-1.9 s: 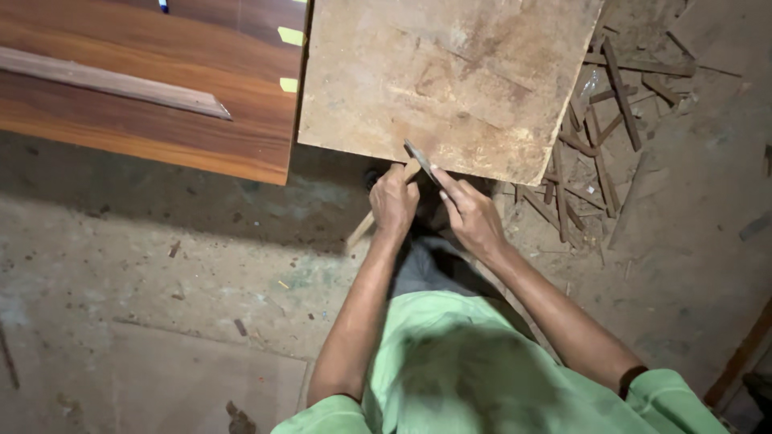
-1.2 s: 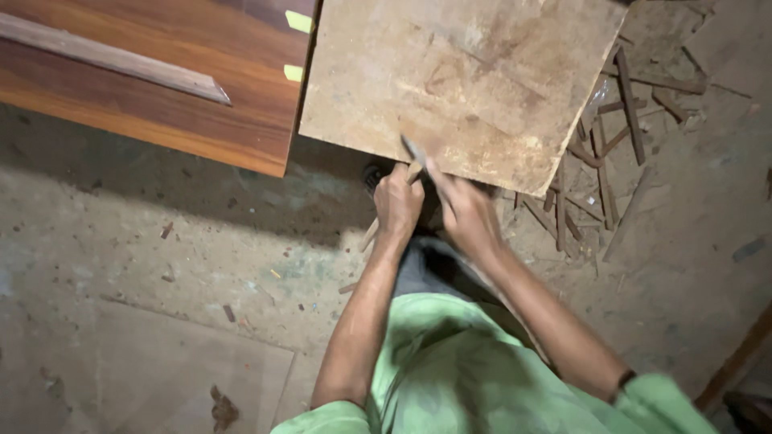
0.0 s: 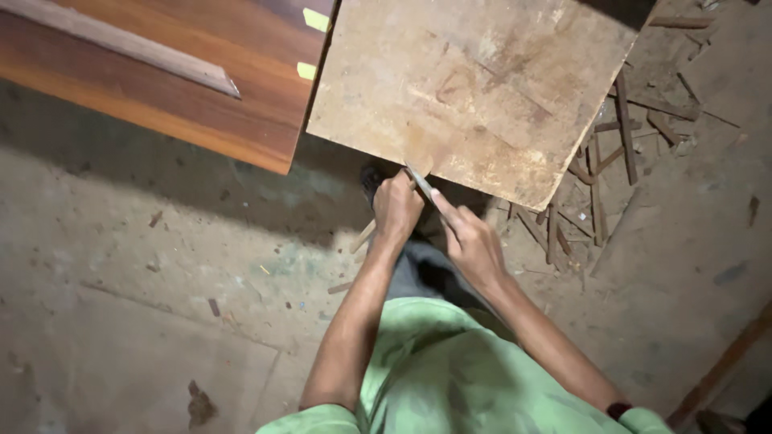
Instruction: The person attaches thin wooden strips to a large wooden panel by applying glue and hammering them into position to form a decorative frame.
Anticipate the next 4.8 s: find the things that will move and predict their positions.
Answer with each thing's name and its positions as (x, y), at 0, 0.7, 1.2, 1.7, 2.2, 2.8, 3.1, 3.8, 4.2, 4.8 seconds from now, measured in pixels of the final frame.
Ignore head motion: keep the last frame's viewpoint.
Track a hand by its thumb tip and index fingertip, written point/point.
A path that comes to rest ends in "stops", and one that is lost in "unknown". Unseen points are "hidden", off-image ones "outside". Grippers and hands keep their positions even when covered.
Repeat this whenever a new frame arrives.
short mitered wooden strip: (382, 215) (380, 214) (380, 213) (379, 212) (387, 207) (383, 205) (364, 222) (360, 223) (367, 213) (356, 199)
flat metal file: (432, 195) (417, 168) (431, 192) (430, 178) (429, 163) (432, 148) (464, 167) (432, 178) (431, 153) outside
left hand: (418, 179)/(417, 174) (414, 176)/(414, 176) (411, 180)/(410, 180) (410, 179)/(410, 178) (412, 179)/(410, 178) (412, 181)/(411, 169) (417, 182)/(401, 164) (416, 174)/(395, 168) (417, 175)/(400, 165) (376, 181)/(382, 169)
right hand: (444, 212)/(432, 180) (439, 208)/(428, 178) (444, 209)/(434, 178) (444, 206)/(437, 174) (444, 207)/(438, 174) (448, 184)/(442, 153) (473, 195)/(471, 166) (444, 199)/(437, 167) (445, 186)/(443, 157) outside

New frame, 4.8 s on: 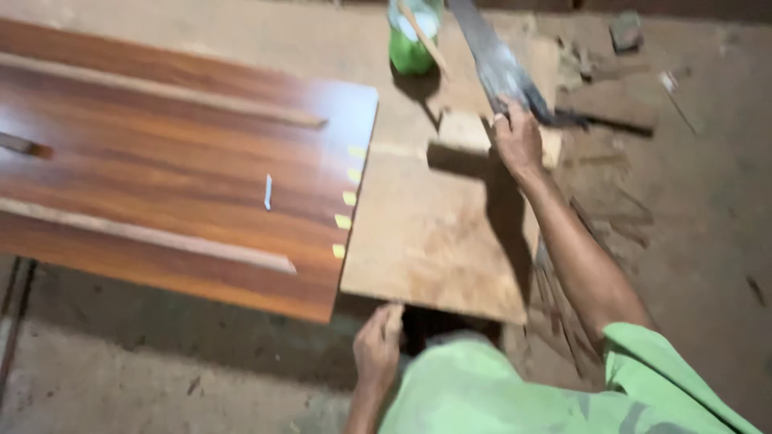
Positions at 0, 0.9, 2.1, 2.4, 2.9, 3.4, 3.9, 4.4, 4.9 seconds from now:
short mitered wooden strip: (380, 334) (358, 308) (391, 226) (377, 250) (354, 202) (332, 216) (326, 215) (326, 213) (316, 196)
flat metal file: (492, 99) (458, 84) stops
left hand: (394, 316)/(397, 306) (340, 296)/(348, 294) (294, 343)/(308, 329) (265, 307)/(277, 296) (314, 210)/(320, 196) (325, 209)/(344, 192) (319, 209)/(338, 187) (320, 209)/(339, 187) (311, 195)/(326, 173)
right hand: (499, 105)/(500, 82) (374, 307)/(364, 291) (389, 265)/(408, 240) (379, 275)/(395, 255) (343, 230)/(365, 217) (318, 249)/(338, 232) (309, 253)/(332, 235) (311, 250)/(331, 233) (347, 306)/(364, 298)

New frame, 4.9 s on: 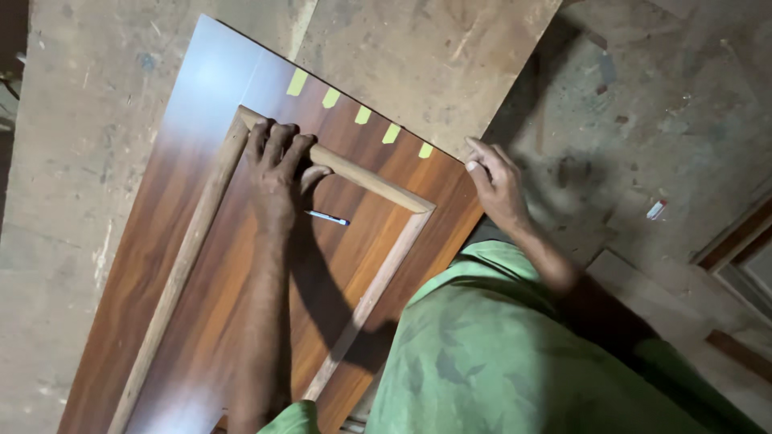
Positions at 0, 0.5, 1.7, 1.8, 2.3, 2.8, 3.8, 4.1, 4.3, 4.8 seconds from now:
short mitered wooden strip: (337, 163) (334, 165) (333, 164) (333, 164) (356, 163) (372, 173) (365, 155) (341, 150) (336, 136) (397, 38)
left hand: (333, 168)/(309, 141) (328, 169)/(306, 141) (326, 166)/(304, 138) (326, 167)/(303, 140) (346, 168)/(319, 132) (361, 171)/(341, 143) (346, 150)/(329, 128) (313, 147)/(285, 133) (340, 132)/(307, 121) (407, 33)/(388, 33)
right hand: (471, 163)/(468, 141) (440, 207)/(438, 201) (440, 216)/(431, 205) (442, 218)/(432, 205) (459, 214)/(447, 199) (490, 227)/(475, 213) (403, 182)/(398, 157) (381, 181)/(373, 161) (395, 179)/(377, 147) (496, 75)/(487, 43)

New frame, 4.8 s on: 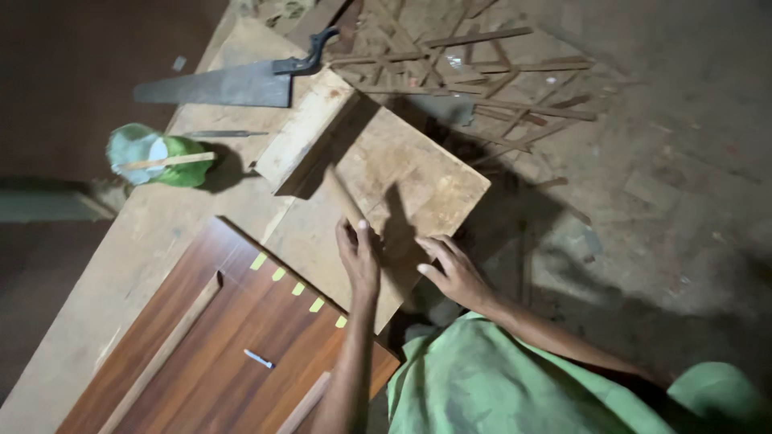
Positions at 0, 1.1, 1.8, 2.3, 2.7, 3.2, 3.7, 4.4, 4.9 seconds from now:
short mitered wooden strip: (359, 223) (454, 177) (384, 202) (398, 201) (385, 207) (377, 202) (395, 205) (401, 209) (404, 211)
flat metal file: (220, 134) (220, 134) (220, 134) (229, 136) (283, 85) (470, 118) (488, 174) (487, 179) (481, 176)
left hand: (364, 223)/(357, 217) (398, 239)/(390, 223) (407, 195)/(398, 177) (420, 194)/(403, 179) (410, 199)/(397, 183) (432, 185)/(428, 163) (456, 203)/(454, 182) (465, 202)/(462, 183) (467, 202)/(465, 184)
right hand: (423, 265)/(421, 240) (449, 188)/(451, 177) (362, 83)/(356, 76) (268, 138)/(257, 134) (354, 94)/(340, 94) (501, 149)/(487, 132) (513, 201)/(497, 185) (509, 210)/(494, 195) (509, 201)/(493, 190)

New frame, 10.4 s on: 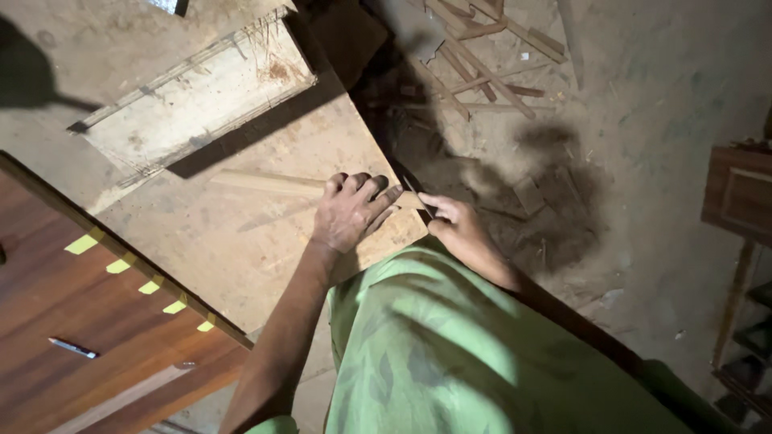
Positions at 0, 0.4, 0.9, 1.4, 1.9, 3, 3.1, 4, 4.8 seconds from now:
flat metal file: (421, 203) (417, 197) (424, 207) (420, 202) (417, 198) (422, 204) (420, 201) (417, 198) outside
left hand: (395, 210)/(400, 188) (390, 210)/(398, 189) (390, 210)/(397, 187) (390, 209)/(398, 187) (392, 209)/(397, 186) (390, 211)/(397, 187) (391, 207)/(395, 186) (391, 209)/(396, 186) (454, 198)/(455, 188)
right hand: (430, 220)/(417, 193) (427, 218)/(419, 192) (431, 225)/(420, 195) (430, 224)/(419, 195) (427, 223)/(416, 197) (429, 224)/(415, 197) (424, 220)/(416, 194) (429, 222)/(419, 193) outside

